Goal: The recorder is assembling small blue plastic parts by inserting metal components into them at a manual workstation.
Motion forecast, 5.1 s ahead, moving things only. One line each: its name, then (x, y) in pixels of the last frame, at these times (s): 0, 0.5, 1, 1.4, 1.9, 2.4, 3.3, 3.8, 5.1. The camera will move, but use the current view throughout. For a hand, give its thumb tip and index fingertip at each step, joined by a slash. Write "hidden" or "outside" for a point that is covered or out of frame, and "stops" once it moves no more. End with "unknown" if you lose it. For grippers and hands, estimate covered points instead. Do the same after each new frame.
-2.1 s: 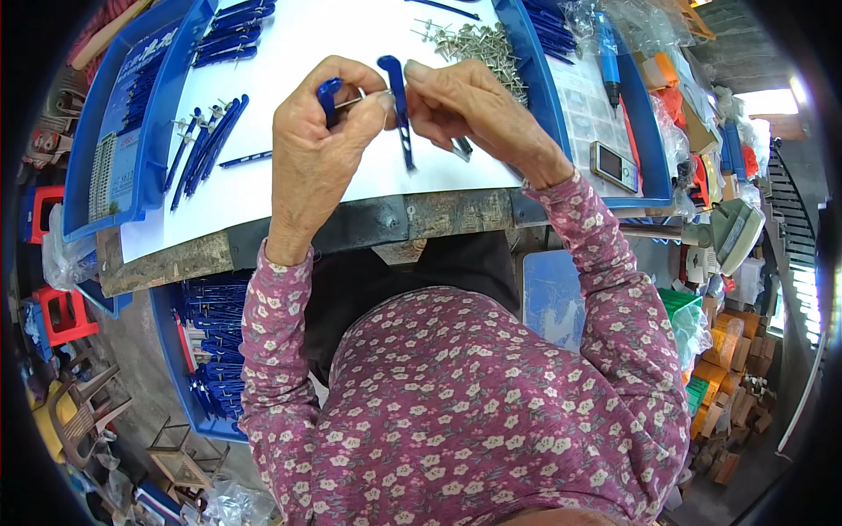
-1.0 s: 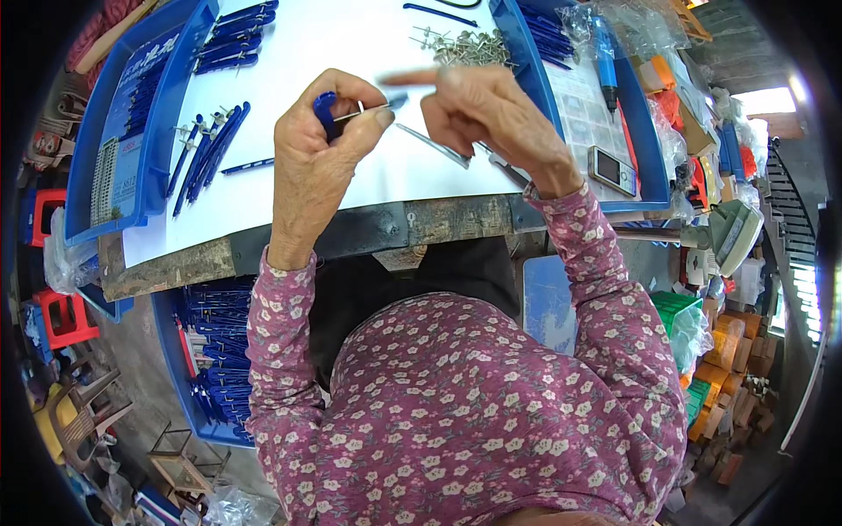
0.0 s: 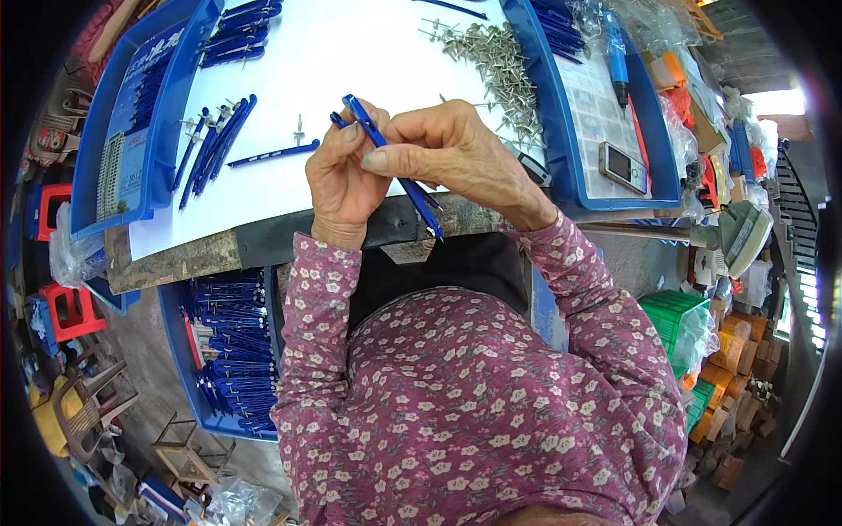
blue plastic compass legs joined by a metal screw: (388, 160) (396, 155) (419, 144) (423, 150) (419, 152) (435, 133) (387, 168) (359, 194) (348, 226)
left hand: (352, 127)/(358, 119) (359, 123)/(374, 108) (391, 131)/(410, 100) (405, 133)/(418, 106) (411, 129)/(423, 107) (423, 138)/(432, 129) (384, 157)/(374, 114) (351, 235)/(343, 226) (311, 248)/(311, 235)
right hand: (374, 160)/(396, 181) (390, 145)/(386, 162) (443, 119)/(422, 136) (444, 129)/(419, 136) (448, 128)/(433, 157) (514, 108)/(453, 144) (414, 145)/(408, 152) (383, 198)/(377, 200) (394, 241)/(367, 195)

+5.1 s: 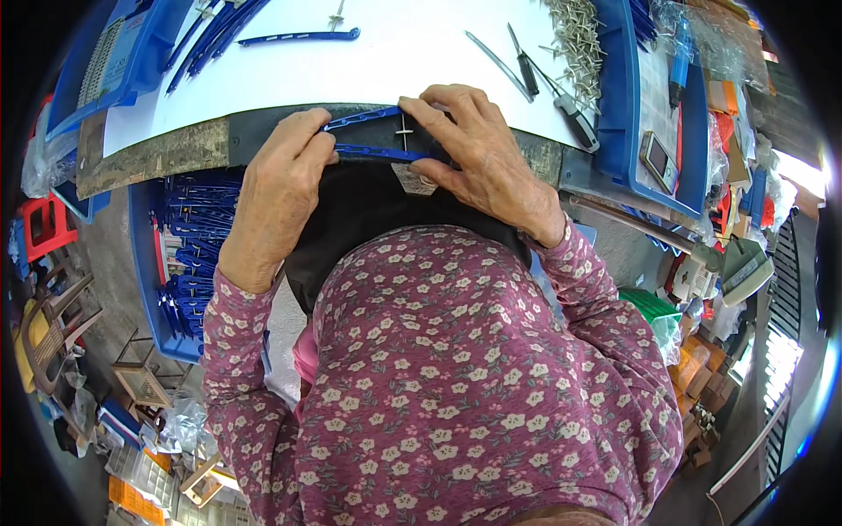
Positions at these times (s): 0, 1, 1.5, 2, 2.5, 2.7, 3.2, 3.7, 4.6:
blue plastic compass legs joined by a metal screw: (374, 135) (245, 153) (355, 137) (374, 138) (273, 153) (398, 137) (282, 150) (269, 140) (299, 139)
left hand: (320, 153)/(325, 137) (213, 186)/(208, 174) (306, 156)/(304, 148) (319, 158)/(318, 148) (234, 183)/(230, 171) (347, 155)/(340, 147) (236, 182)/(235, 170) (234, 165)/(230, 154) (258, 164)/(253, 154)
right hand: (423, 165)/(408, 103) (286, 168)/(261, 116) (398, 161)/(388, 107) (411, 164)/(409, 111) (320, 166)/(310, 123) (443, 158)/(429, 108) (328, 157)/(321, 126) (316, 144)/(318, 121) (356, 145)/(335, 114)

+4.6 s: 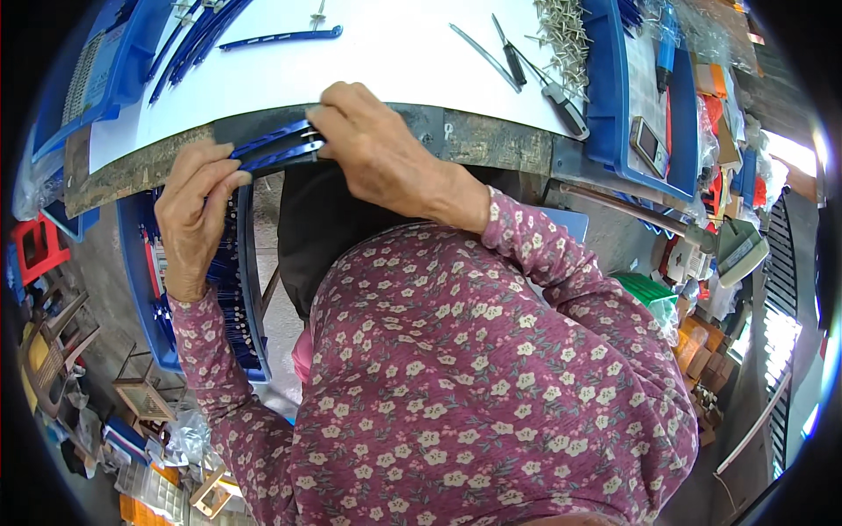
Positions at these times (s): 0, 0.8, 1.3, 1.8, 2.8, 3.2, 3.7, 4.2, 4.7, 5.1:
blue plastic compass legs joined by a metal screw: (279, 145) (340, 131) (264, 135) (334, 135) (338, 135) (339, 135) (269, 138) (349, 134) (246, 146) (316, 130)
left hand: (239, 173)/(233, 163) (293, 149)/(296, 126) (219, 157)/(220, 138) (282, 160)/(288, 136) (292, 156)/(291, 137) (297, 157)/(294, 139) (226, 162)/(221, 150) (303, 153)/(307, 138) (212, 173)/(207, 162) (269, 149)/(271, 135)
right hand: (337, 146)/(313, 116) (390, 147)/(376, 111) (303, 144)/(300, 115) (382, 148)/(373, 112) (388, 147)/(377, 117) (388, 148)/(378, 117) (313, 144)/(305, 118) (401, 144)/(393, 115) (286, 138)/(284, 121) (360, 135)/(357, 110)

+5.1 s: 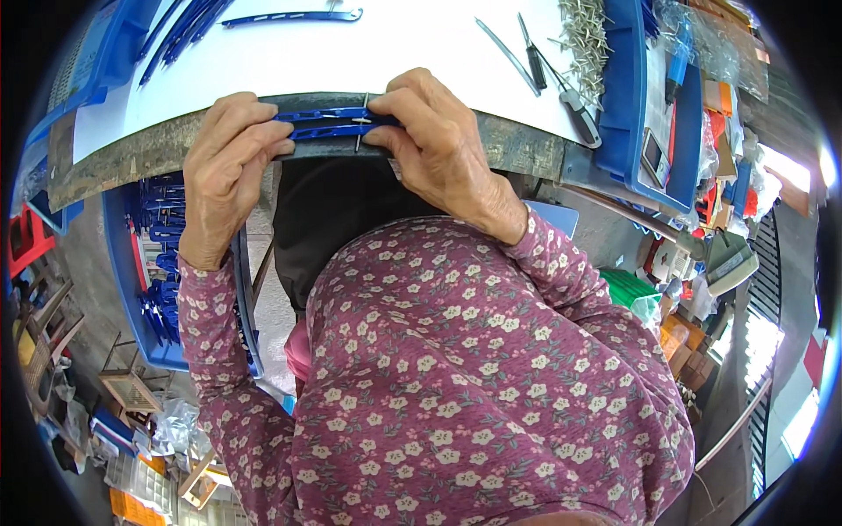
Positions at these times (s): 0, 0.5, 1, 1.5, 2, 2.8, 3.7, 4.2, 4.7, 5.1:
blue plastic compass legs joined by a metal screw: (329, 124) (270, 122) (251, 123) (254, 131) (273, 146) (370, 137) (441, 81) (448, 81) (430, 60) (438, 64)
left hand: (274, 141)/(279, 126) (223, 138)/(223, 116) (211, 138)/(212, 112) (218, 153)/(214, 127) (243, 175)/(234, 154) (390, 182)/(379, 157) (453, 125)/(452, 102) (456, 122)/(457, 105) (445, 95)/(443, 84) (448, 98)/(447, 88)
right hand: (375, 131)/(376, 106) (316, 127)/(318, 106) (297, 126)/(300, 106) (305, 129)/(298, 107) (319, 135)/(304, 110) (392, 93)/(372, 62) (467, 55)/(451, 49) (475, 51)/(458, 51) (455, 39)/(436, 33) (462, 16)/(448, 66)

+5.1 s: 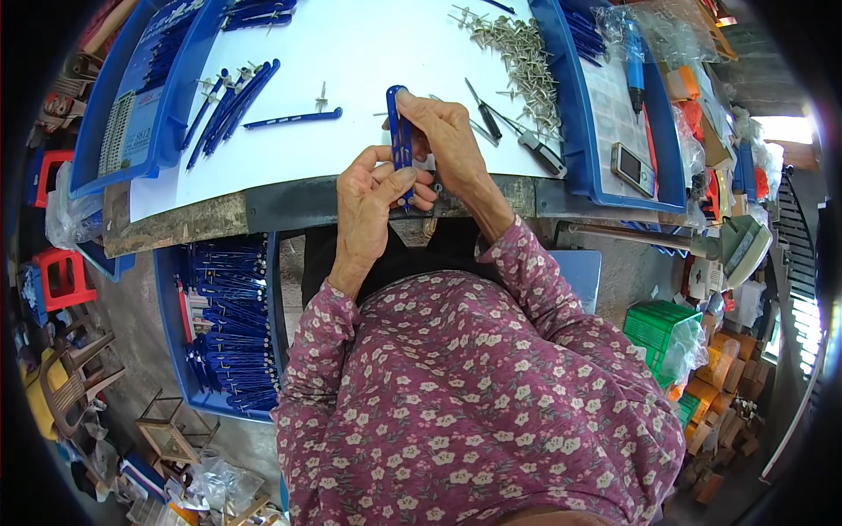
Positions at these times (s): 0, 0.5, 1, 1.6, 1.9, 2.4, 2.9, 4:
blue plastic compass legs joined by a metal screw: (400, 141) (406, 145) (406, 145) (398, 142) (386, 139) (387, 139) (390, 139) (289, 209)
left hand: (411, 166)/(412, 158) (415, 171)/(414, 163) (415, 171)/(414, 162) (409, 170)/(409, 161) (402, 166)/(403, 156) (401, 165)/(402, 153) (403, 164)/(403, 156) (266, 225)/(271, 206)
right hand: (406, 99)/(410, 141) (394, 122)/(404, 126) (402, 104)/(409, 133) (384, 145)/(392, 131) (380, 149)/(388, 144) (381, 143)/(387, 142) (379, 128)/(378, 117) (326, 206)/(310, 185)

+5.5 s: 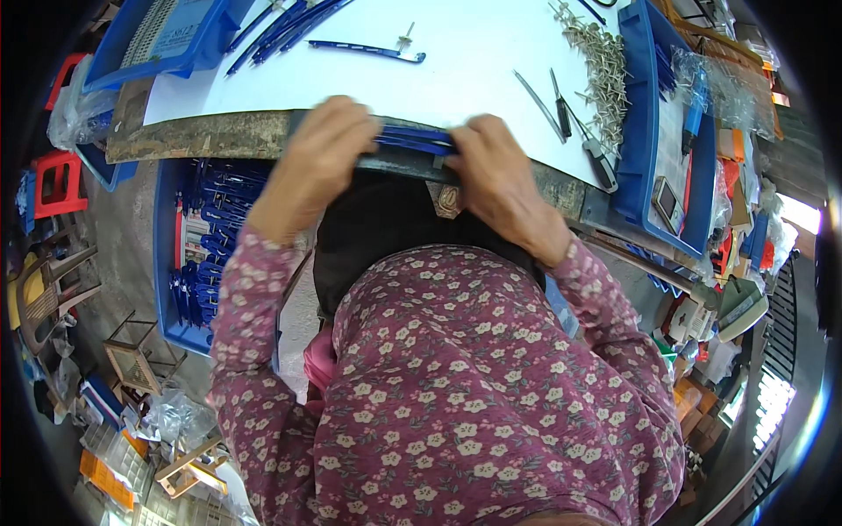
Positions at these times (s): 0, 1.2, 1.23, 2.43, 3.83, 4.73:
blue plastic compass legs joined by a metal screw: (413, 139) (360, 141) (373, 142) (452, 178) (464, 149) (447, 135)
left hand: (356, 144)/(369, 123) (309, 156)/(321, 129) (319, 156)/(333, 129) (438, 216)/(436, 202) (413, 196)/(409, 184) (422, 170)/(425, 173)
right hand: (447, 158)/(446, 134) (399, 158)/(399, 133) (411, 160)/(412, 135) (449, 201)/(442, 227) (531, 109)/(519, 95) (446, 159)/(426, 160)

